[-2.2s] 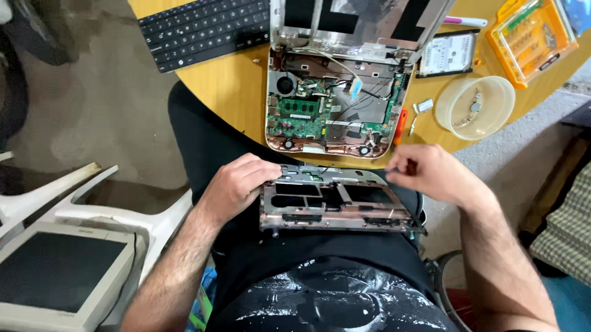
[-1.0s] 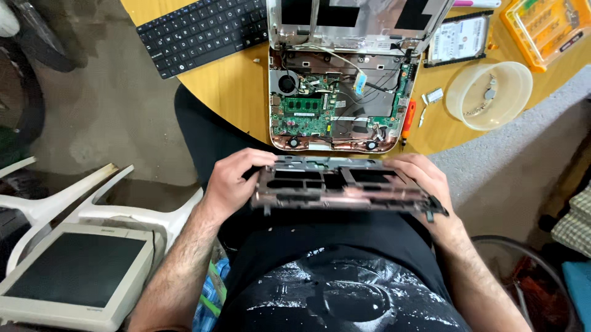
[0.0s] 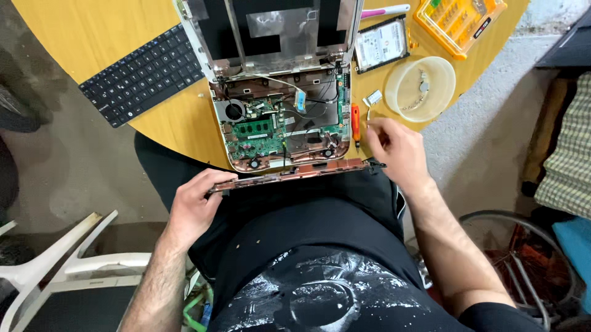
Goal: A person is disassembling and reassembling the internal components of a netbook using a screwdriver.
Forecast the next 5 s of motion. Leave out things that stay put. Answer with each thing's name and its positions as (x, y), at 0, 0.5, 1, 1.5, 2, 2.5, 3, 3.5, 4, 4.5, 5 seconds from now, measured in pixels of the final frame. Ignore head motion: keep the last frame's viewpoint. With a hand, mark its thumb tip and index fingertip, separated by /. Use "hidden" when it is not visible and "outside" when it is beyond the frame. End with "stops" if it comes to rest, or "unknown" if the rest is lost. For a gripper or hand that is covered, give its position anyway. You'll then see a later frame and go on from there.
black netbook palmrest cover: (295, 175) (300, 170) (304, 173) (301, 163) (301, 143) (311, 137) (328, 130) (327, 127) (325, 126) (321, 124) (320, 124)
left hand: (223, 189)/(236, 177) (227, 183)/(239, 173) (226, 187)/(237, 177) (229, 180)/(236, 173) (238, 171)/(240, 160) (289, 164)/(286, 160) (329, 140)/(321, 127) (342, 144)/(319, 119) (319, 138)/(316, 122) (279, 113)/(279, 112) (288, 117)/(298, 121)
right hand: (370, 130)/(368, 123) (371, 171)/(348, 153) (332, 124)/(327, 112) (316, 132)/(310, 133) (365, 124)/(350, 122) (376, 117)/(358, 115) (388, 127)/(371, 123) (384, 128)/(369, 123) (381, 127)/(366, 122) stops

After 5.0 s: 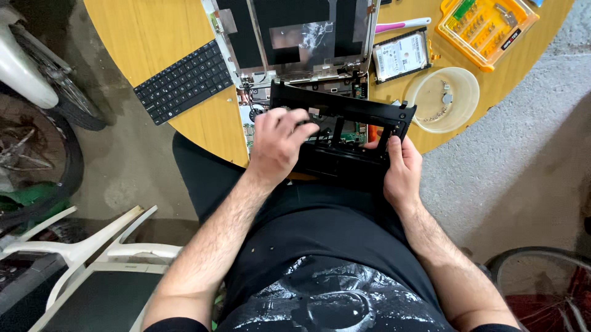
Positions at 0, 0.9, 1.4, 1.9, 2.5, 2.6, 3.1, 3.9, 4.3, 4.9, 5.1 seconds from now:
left hand: (303, 125)/(313, 128) (315, 144)/(307, 133) (332, 152)/(324, 132) (346, 149)/(327, 125) (350, 150)/(325, 126) (348, 152)/(326, 126) (322, 130)/(325, 125) (318, 130)/(322, 106) (323, 141)/(324, 114) (317, 134)/(312, 139) (319, 134)/(314, 141)

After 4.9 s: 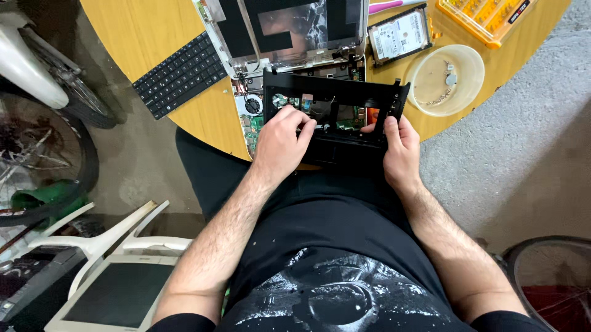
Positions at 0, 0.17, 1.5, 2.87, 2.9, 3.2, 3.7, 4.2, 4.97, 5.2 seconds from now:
black netbook palmrest cover: (332, 121) (331, 121) (332, 121) (332, 116) (331, 116) (325, 115) (306, 123) stops
left hand: (314, 122)/(309, 128) (315, 121)/(311, 129) (328, 117)/(322, 112) (267, 116)/(258, 106) (267, 117)/(260, 108) (258, 119)/(255, 111) (247, 127)/(243, 120) stops
right hand: (391, 117)/(377, 114) (391, 118)/(377, 115) (393, 118)/(379, 114) (399, 103)/(382, 102) (398, 103)/(382, 102) (388, 98)/(385, 94) (366, 110)/(374, 94) (330, 72)/(325, 63) (272, 65)/(278, 61) (282, 59)/(281, 52)

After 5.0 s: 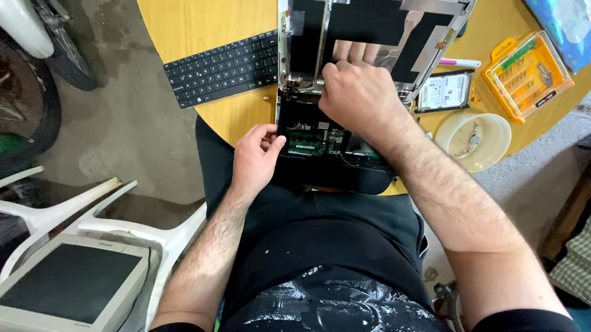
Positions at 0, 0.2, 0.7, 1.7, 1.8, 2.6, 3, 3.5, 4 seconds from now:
left hand: (282, 139)/(280, 133) (282, 138)/(280, 133) (284, 135)/(279, 132) (298, 126)/(278, 125) (302, 124)/(280, 120) (325, 154)/(316, 128) (329, 157)/(318, 135) (333, 158)/(321, 127) (285, 130)/(277, 120)
right hand: (332, 89)/(338, 86) (347, 88)/(348, 81) (380, 113)/(387, 89) (396, 155)/(410, 141) stops

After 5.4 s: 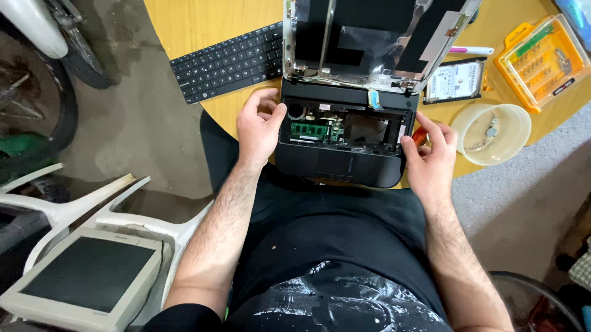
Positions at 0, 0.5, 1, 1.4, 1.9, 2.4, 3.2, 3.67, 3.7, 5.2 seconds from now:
black netbook palmrest cover: (344, 134) (342, 132) (343, 132) (343, 131) (342, 132) (344, 133) (342, 132) (339, 140) (338, 142) (329, 147)
open white netbook: (353, 85) (353, 85) (353, 85) (353, 85) (353, 85) (353, 85) (346, 87) (344, 93) (343, 96) (336, 101)
red-orange screwdriver: (418, 137) hidden hidden hidden hidden hidden (430, 134) (424, 125) stops
left hand: (282, 107)/(276, 92) (284, 105)/(281, 92) (290, 89)/(279, 67) (294, 83)/(286, 65) (296, 81)/(284, 66) (296, 85)/(286, 73) (295, 84)/(286, 71) (292, 91)/(285, 79) (291, 93)/(286, 80) (280, 104)/(275, 90)
right hand: (407, 137)/(420, 114) (402, 137)/(415, 113) (400, 136)/(414, 115) (400, 138)/(414, 115) (401, 136)/(414, 114) (399, 140)/(414, 119) (406, 163)/(411, 154) (397, 152)/(411, 123) (394, 155)/(409, 126) (392, 104)/(396, 94)

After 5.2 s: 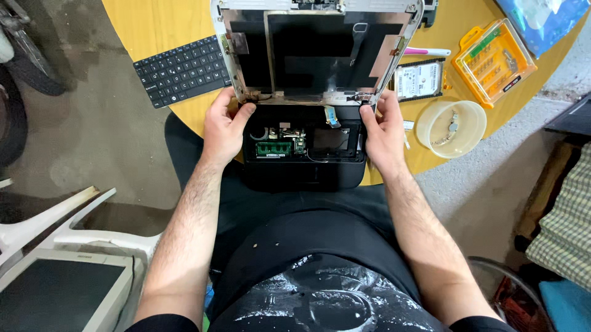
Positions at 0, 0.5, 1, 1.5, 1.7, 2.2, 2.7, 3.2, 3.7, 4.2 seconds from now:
open white netbook: (309, 102) (313, 107) (313, 110) (311, 113) (311, 113) (312, 116) (310, 113) (306, 109) (309, 105) (310, 105)
left hand: (254, 106)/(248, 92) (268, 111)/(257, 95) (262, 113)/(259, 100) (262, 112)/(258, 107) (278, 126)/(256, 105) (288, 129)/(242, 96) (290, 121)/(238, 94) (283, 122)/(241, 96) (247, 111)/(240, 99) (249, 108)/(247, 100)
right hand: (363, 104)/(367, 94) (361, 109)/(364, 95) (365, 110)/(366, 92) (346, 123)/(357, 100) (346, 119)/(358, 100) (333, 130)/(356, 108) (332, 125)/(359, 102) (338, 125)/(371, 93) (362, 139)/(376, 114) (364, 154)/(367, 129)

